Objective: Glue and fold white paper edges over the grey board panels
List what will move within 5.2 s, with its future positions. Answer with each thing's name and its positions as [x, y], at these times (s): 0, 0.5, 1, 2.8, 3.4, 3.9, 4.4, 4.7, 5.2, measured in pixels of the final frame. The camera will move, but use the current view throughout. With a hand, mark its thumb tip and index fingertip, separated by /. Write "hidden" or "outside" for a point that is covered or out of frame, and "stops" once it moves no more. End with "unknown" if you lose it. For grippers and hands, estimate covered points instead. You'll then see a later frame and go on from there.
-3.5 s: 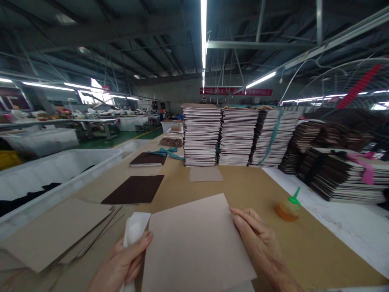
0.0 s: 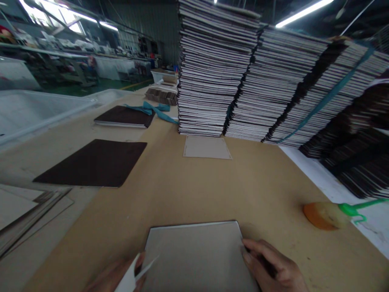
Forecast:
grey board sheet: hidden [195, 264] [196, 281] outside stops
glue bottle with green nozzle: [326, 216] [326, 216] [326, 216] [339, 218] [300, 259] outside outside outside hidden
white paper strip: hidden hidden [141, 272] hidden outside outside outside outside outside
white paper strip: hidden hidden [127, 283] hidden outside outside outside outside outside

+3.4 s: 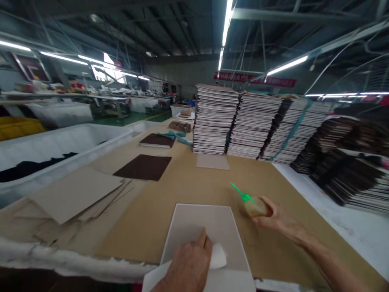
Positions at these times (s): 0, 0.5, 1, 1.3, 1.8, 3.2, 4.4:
glue bottle with green nozzle: [255, 208] [210, 201] [199, 200] [195, 198] [192, 193] [210, 192] [258, 202]
white paper strip: [188, 268] [188, 269] [188, 271] [189, 268] [187, 265] [187, 263] [203, 255]
right hand: [256, 216]/[253, 201] [206, 208]/[207, 195] [197, 206]/[195, 198] [193, 206]/[192, 201] [191, 202]/[191, 196] [211, 201]/[208, 193] [261, 193]/[253, 195]

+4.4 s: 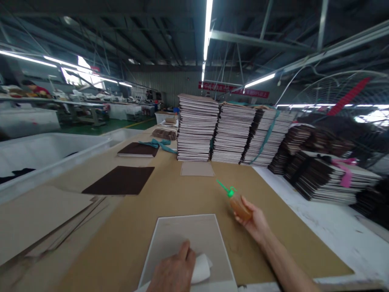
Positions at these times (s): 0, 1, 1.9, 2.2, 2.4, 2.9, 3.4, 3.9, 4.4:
glue bottle with green nozzle: [239, 207] [269, 204] stops
white paper strip: [202, 267] [173, 231] [192, 244] [187, 250] [188, 236] [189, 224] stops
white paper strip: [185, 274] [153, 264] [142, 260] [139, 258] [137, 246] [151, 221] [151, 224] stops
left hand: [175, 274]/[191, 258] [177, 243]/[185, 255] [166, 249]/[164, 255] [158, 247]/[152, 268] [162, 235]/[155, 243] [163, 222]/[160, 227] [162, 222]/[158, 221] stops

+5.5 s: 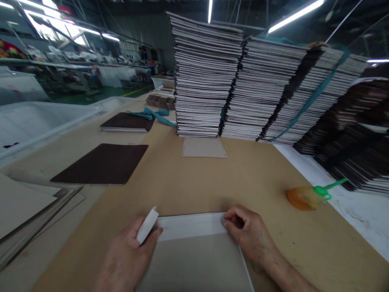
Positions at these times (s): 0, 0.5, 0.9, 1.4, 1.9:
white paper strip: [146, 227] [141, 279] outside outside [158, 272]
left hand: [159, 227]/[155, 223] [147, 273]/[159, 267] outside/[168, 286] outside/[166, 288] outside/[161, 241]
right hand: [227, 221]/[227, 224] [230, 228]/[223, 225] [185, 272]/[172, 240] [184, 275]/[170, 242] [182, 275]/[170, 240]

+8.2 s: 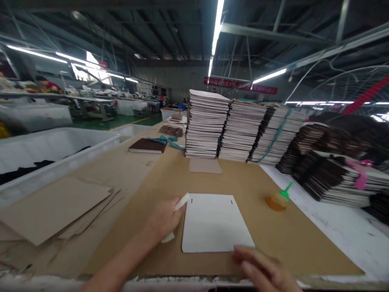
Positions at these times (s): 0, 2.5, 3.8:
white paper strip: [176, 211] [179, 180] [162, 214]
brown panel with white backing: [214, 222] [206, 208] [206, 208]
grey board sheet: [205, 165] [210, 167] [215, 207]
left hand: [181, 203]/[185, 205] [189, 174]/[187, 178] [182, 197]/[172, 205]

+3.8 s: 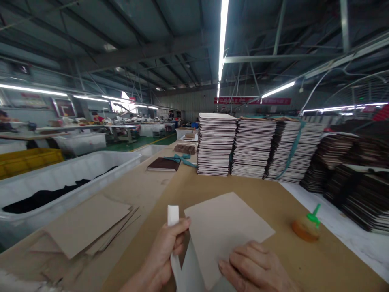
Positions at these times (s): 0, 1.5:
white paper strip: [174, 235] [172, 245]
grey board sheet: [226, 231] [228, 276]
left hand: [193, 218]/[184, 226] [190, 249]/[187, 248]
right hand: [235, 275]/[224, 267] [268, 272]/[263, 262]

